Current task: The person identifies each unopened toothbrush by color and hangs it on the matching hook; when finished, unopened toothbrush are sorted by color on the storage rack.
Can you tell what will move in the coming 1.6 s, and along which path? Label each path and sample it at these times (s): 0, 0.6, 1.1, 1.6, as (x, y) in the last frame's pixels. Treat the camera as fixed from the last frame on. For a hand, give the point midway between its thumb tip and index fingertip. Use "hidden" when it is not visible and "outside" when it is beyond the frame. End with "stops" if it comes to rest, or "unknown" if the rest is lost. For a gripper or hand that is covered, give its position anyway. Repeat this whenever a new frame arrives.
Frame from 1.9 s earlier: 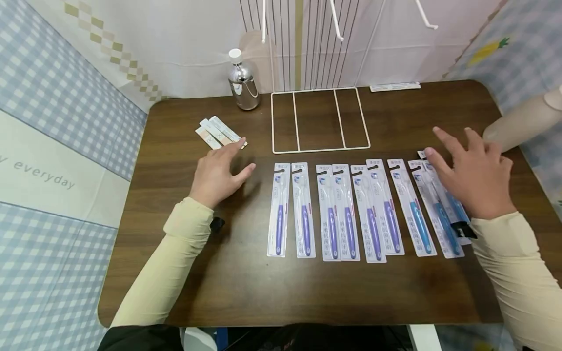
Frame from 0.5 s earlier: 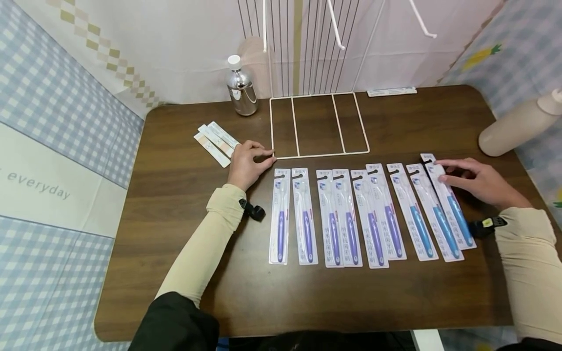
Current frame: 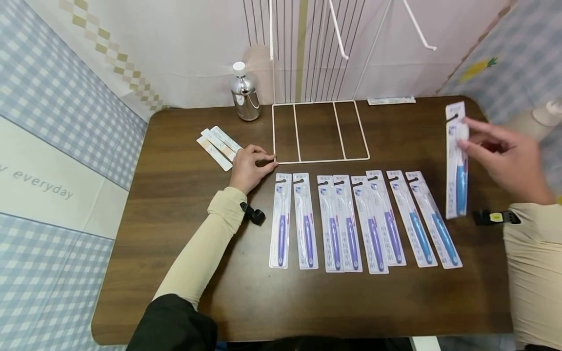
packaged blue toothbrush: (457, 160) (427, 103) (398, 74) (384, 49)
right hand: (463, 133) (445, 74) (412, 46) (396, 15)

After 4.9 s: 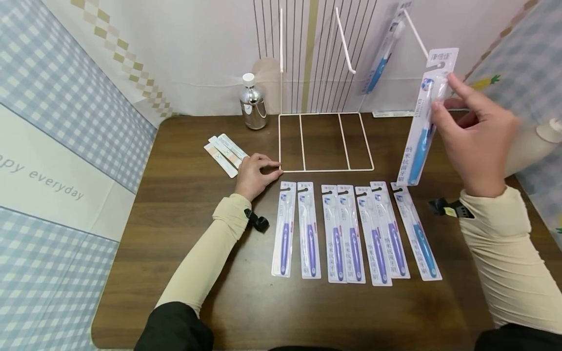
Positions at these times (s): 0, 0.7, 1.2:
packaged blue toothbrush: (427, 117) (391, 64) (390, 59)
right hand: (446, 90) (404, 41) (406, 41)

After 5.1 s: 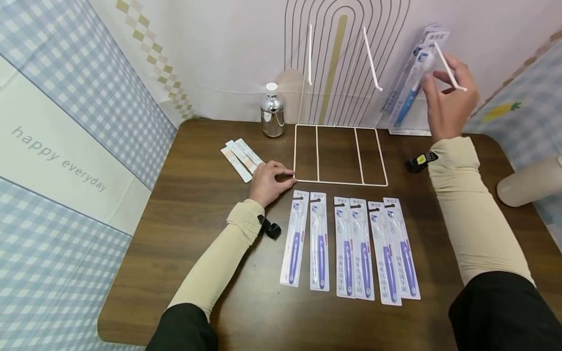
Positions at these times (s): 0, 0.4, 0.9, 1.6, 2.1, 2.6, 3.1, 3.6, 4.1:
packaged purple toothbrush: (402, 249) (402, 249) (402, 249) (402, 245) (411, 209) (392, 139) (369, 130) (357, 85) (354, 77)
right hand: (435, 65) (431, 124) (411, 207) (401, 214) (416, 184) (403, 116) (382, 103) (369, 63) (366, 55)

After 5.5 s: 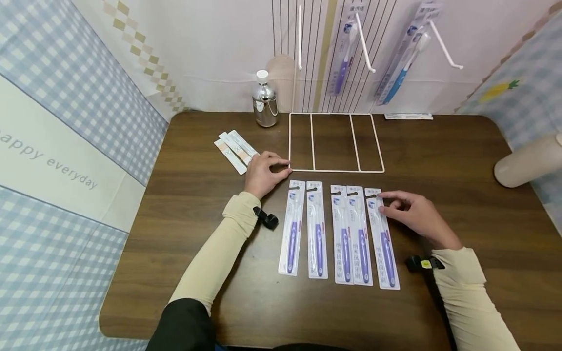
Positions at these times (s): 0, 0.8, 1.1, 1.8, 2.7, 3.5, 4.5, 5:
packaged purple toothbrush: (382, 239) (385, 234) (392, 210) (385, 123) (354, 87) (348, 54) stops
right hand: (381, 202) (384, 202) (395, 181) (397, 96) (365, 64) (369, 58) (362, 199) (361, 206)

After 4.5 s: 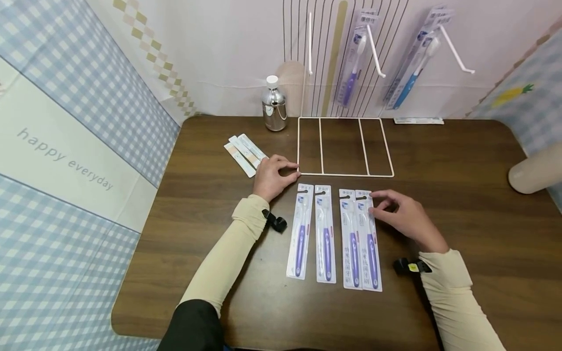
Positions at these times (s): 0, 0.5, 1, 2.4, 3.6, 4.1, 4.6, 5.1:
packaged purple toothbrush: (369, 241) (369, 240) (372, 224) (370, 117) (359, 63) stops
right hand: (371, 203) (371, 210) (374, 195) (381, 90) (378, 75) (367, 163) (357, 205) (353, 209)

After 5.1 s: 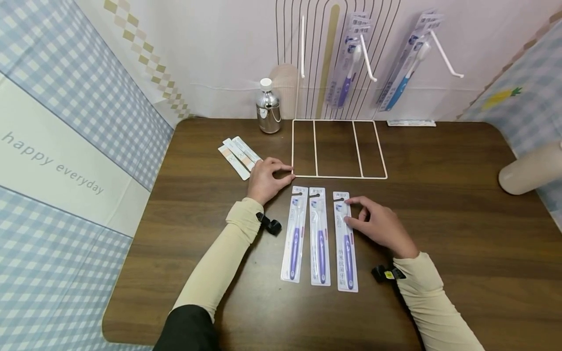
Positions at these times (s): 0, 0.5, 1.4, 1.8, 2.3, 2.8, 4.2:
packaged purple toothbrush: (345, 242) (347, 243) (368, 160) (371, 132) (360, 113) (355, 86) (351, 74)
right hand: (347, 211) (351, 211) (379, 139) (384, 107) (372, 88) (365, 65) (326, 206)

